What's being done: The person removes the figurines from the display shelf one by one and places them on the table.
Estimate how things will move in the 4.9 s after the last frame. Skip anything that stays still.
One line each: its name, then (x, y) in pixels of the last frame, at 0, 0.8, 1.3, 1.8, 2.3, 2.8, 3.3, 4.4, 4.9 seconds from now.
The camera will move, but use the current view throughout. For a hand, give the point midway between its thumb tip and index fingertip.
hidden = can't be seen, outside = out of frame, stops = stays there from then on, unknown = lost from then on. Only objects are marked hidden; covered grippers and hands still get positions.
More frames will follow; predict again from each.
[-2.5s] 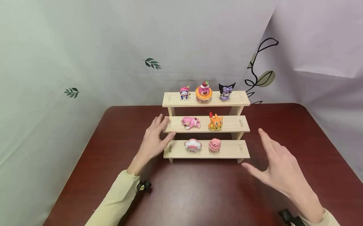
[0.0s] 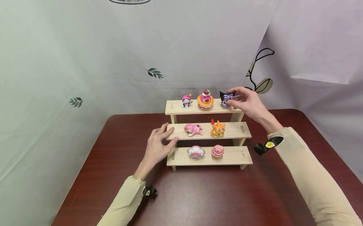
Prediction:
black and purple figurine with pointed ears: (226, 99) (227, 99) (227, 101) (229, 104) (227, 111) (224, 120) (216, 132) (202, 156) (194, 167)
right hand: (227, 97) (226, 98) (226, 99) (227, 103) (226, 110) (222, 120) (214, 131) (200, 156) (192, 167)

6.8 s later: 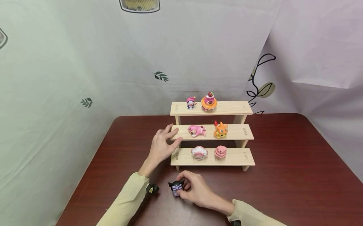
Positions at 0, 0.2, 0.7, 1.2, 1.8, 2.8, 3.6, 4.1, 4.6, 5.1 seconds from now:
right hand: (174, 190) (173, 191) (173, 192) (172, 194) (172, 195) (199, 170) (223, 121) (222, 111) (220, 103) (215, 101)

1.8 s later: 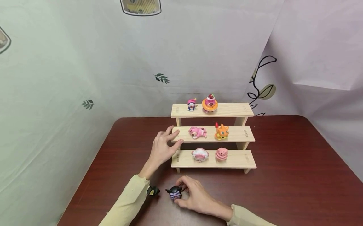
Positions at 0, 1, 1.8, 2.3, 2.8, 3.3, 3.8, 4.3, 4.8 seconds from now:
right hand: (173, 197) (200, 172) (224, 123) (223, 113) (221, 105) (216, 102) (210, 101) stops

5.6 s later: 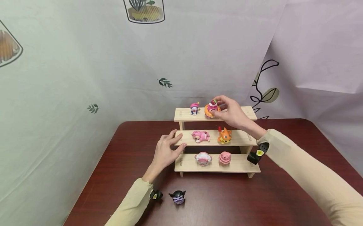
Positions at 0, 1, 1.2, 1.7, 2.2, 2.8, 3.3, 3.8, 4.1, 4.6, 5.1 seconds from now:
pink bear figurine in an orange ring: (213, 109) (213, 116) (212, 118) (213, 123) (215, 128) (215, 133) (214, 138) (213, 144) (214, 148) (212, 154) (211, 161)
right hand: (211, 107) (210, 114) (210, 115) (211, 122) (213, 127) (213, 133) (212, 137) (212, 144) (212, 149) (210, 154) (209, 163)

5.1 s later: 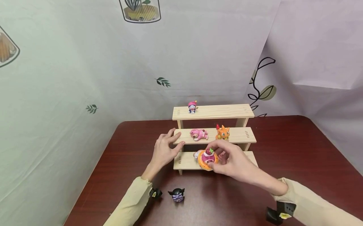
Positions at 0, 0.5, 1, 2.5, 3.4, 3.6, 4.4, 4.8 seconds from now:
pink bear figurine in an orange ring: (208, 159) (207, 166) (206, 174) (201, 186) (200, 190) (199, 190) stops
right hand: (206, 160) (204, 167) (204, 175) (199, 188) (198, 194) (197, 194) (194, 194) (194, 195)

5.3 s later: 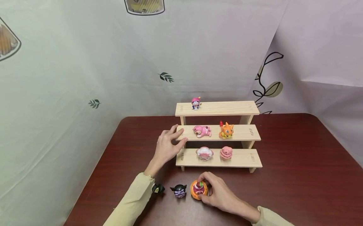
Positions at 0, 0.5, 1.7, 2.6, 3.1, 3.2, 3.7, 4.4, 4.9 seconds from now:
right hand: (196, 194) (196, 193) (204, 191) (204, 183) (206, 164) (206, 159) (206, 144) (205, 119) (204, 108)

